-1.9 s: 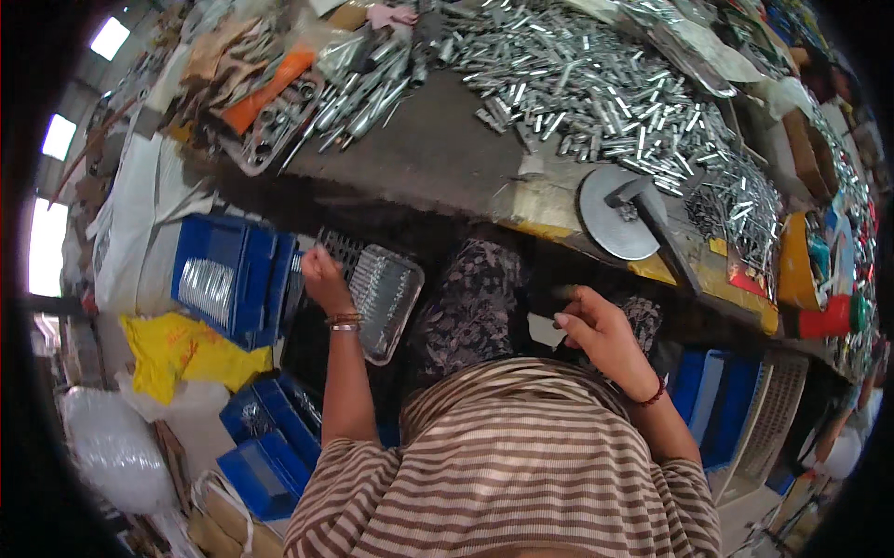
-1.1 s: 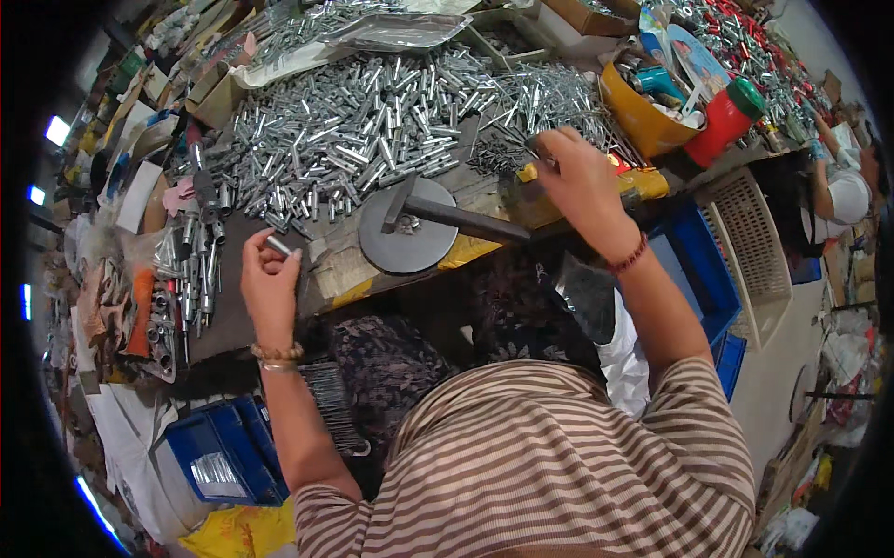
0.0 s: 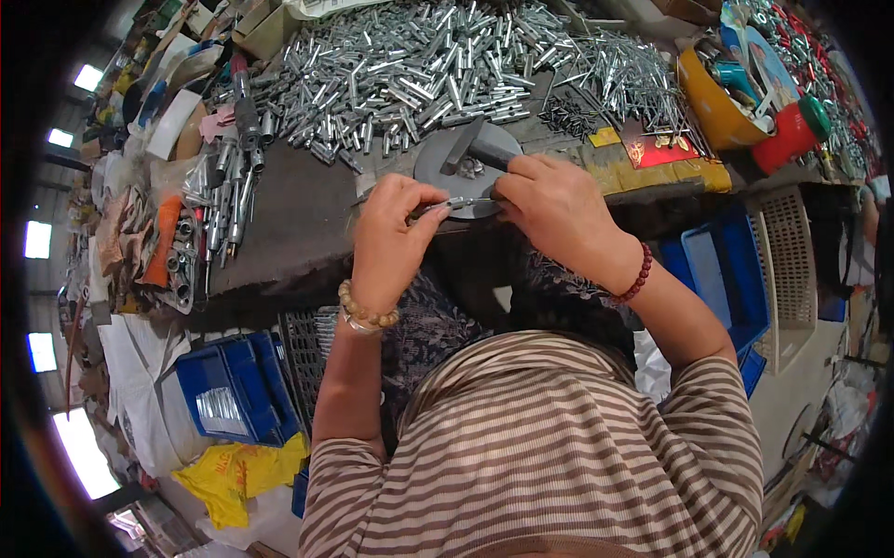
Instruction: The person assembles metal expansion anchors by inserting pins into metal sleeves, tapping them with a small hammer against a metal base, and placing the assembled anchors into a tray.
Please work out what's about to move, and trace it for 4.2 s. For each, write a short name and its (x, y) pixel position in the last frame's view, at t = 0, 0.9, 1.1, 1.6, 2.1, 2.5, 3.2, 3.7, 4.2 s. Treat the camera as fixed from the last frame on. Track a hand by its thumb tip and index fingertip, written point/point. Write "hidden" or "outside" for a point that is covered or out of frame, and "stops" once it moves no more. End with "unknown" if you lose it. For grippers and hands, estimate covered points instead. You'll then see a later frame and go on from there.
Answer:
thin metal pin: (481, 202) (495, 201) (496, 202) (498, 201) (499, 201) (497, 200) hidden hidden (495, 200)
right hand: (512, 203)/(509, 197) (538, 157)/(536, 147) (551, 149)/(552, 136) (537, 153)/(534, 137) (542, 154)/(534, 135) (506, 177)/(505, 162) (476, 198)/(472, 186) (470, 200)/(465, 196) (513, 166)/(512, 146)

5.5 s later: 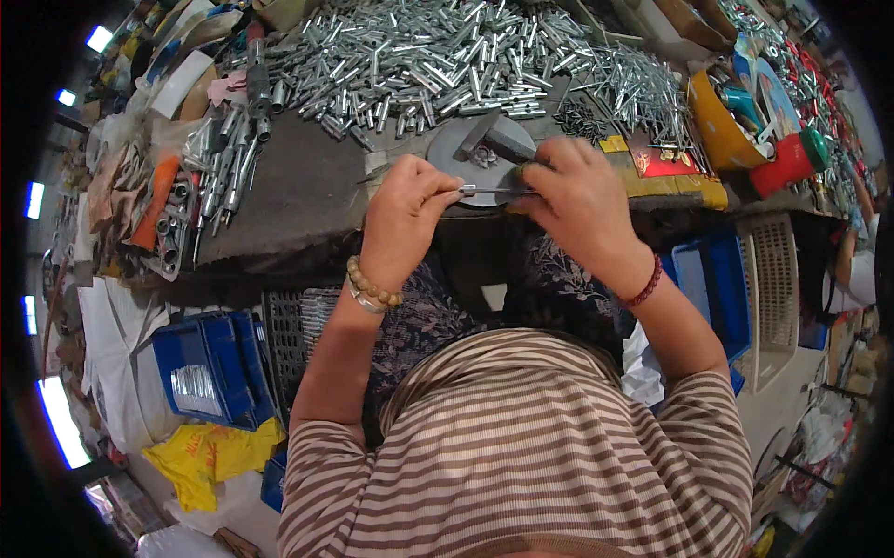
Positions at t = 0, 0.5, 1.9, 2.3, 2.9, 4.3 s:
thin metal pin: (503, 191) (483, 238) hidden hidden hidden hidden
silver metal sleeve: hidden hidden hidden hidden (361, 143) (456, 186)
left hand: (451, 197)/(454, 185) (455, 213)/(426, 175) (308, 349)/(300, 355) (326, 171)/(320, 159) (356, 156)/(345, 141) (449, 194)/(448, 182)
right hand: (535, 186)/(530, 170) (488, 266)/(497, 253) (479, 295)/(469, 272) (464, 314)/(457, 293) (617, 155)/(623, 139) (513, 184)/(514, 179)

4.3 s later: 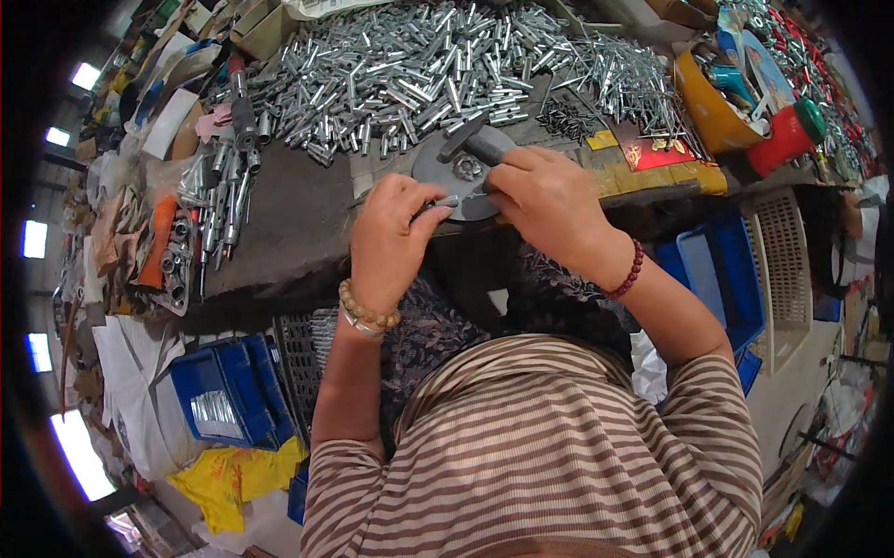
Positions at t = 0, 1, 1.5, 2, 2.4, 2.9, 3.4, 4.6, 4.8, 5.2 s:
small dark hammer: (486, 149) (486, 149) (486, 149) (486, 149) (486, 149) (486, 149) (486, 149) (507, 168) (499, 160) (518, 165)
thin metal pin: (475, 197) (463, 203) (476, 202) (488, 200) hidden hidden hidden (490, 196) (490, 197) (480, 236)
right hand: (501, 194)/(500, 190) (480, 203)/(482, 201) (567, 138)/(566, 133) (556, 132)/(561, 117) (468, 196)/(464, 177) (465, 196)/(465, 180) (462, 200)/(458, 182) (545, 205)/(527, 178) (537, 178)/(526, 157) (498, 259)/(506, 240)

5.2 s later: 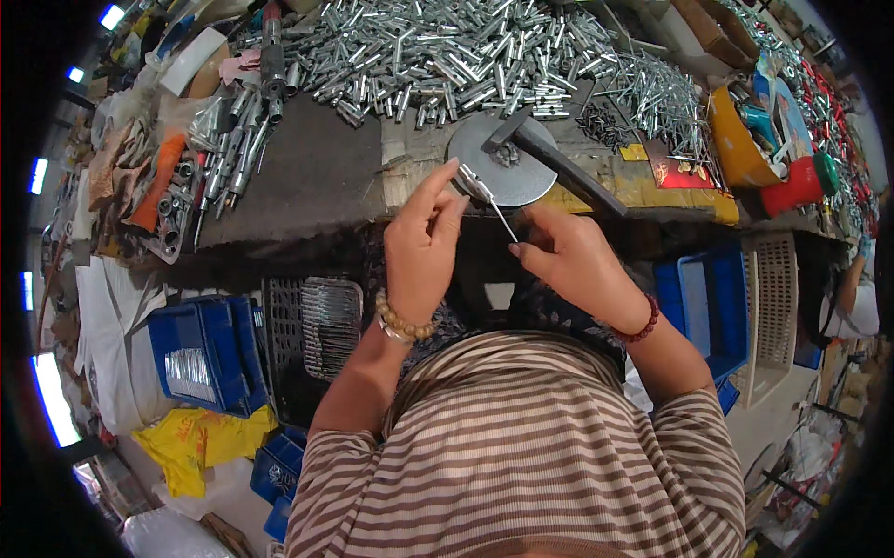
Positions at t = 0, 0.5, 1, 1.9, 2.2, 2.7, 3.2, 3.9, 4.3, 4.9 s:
silver metal sleeve: (475, 183) (443, 203) hidden hidden hidden hidden hidden hidden hidden hidden
thin metal pin: (504, 223) (468, 254) hidden hidden hidden hidden hidden hidden hidden hidden
silver metal sleeve: hidden hidden hidden hidden (349, 117) (363, 136) (360, 141) (355, 150) stops
silver metal sleeve: hidden hidden hidden hidden hidden hidden (416, 154) (465, 177) (468, 182) (473, 184)
left hand: (461, 204)/(458, 170) (449, 226)/(418, 193) (332, 342)/(317, 343) (258, 273)/(259, 271) (344, 135)/(337, 107) (353, 148)/(341, 141) (408, 162)/(401, 155) (459, 185)/(455, 172) (456, 188)/(455, 174) (461, 190)/(463, 179)
right hand: (519, 249)/(529, 232) (485, 286)/(483, 254) (488, 295)/(478, 258) (483, 304)/(479, 280) (482, 306)/(474, 278) (558, 267)/(558, 243) (621, 109)/(621, 108) (599, 166)/(604, 151) (535, 194)/(534, 186) (531, 190)/(526, 187)

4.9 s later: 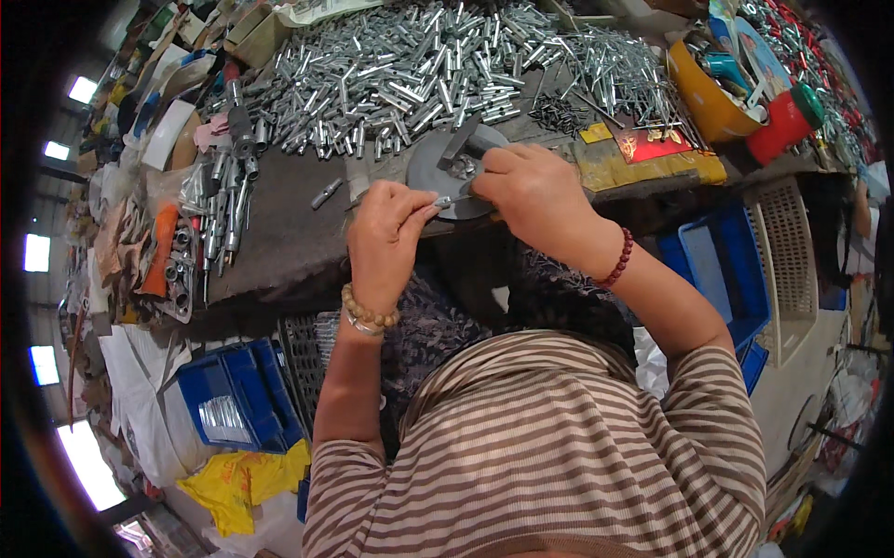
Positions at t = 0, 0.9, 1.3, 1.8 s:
thin metal pin: (462, 198) (482, 190) hidden hidden
right hand: (495, 196)/(488, 194) (542, 126)/(539, 117) (474, 190)/(460, 180) (450, 196)/(437, 190)

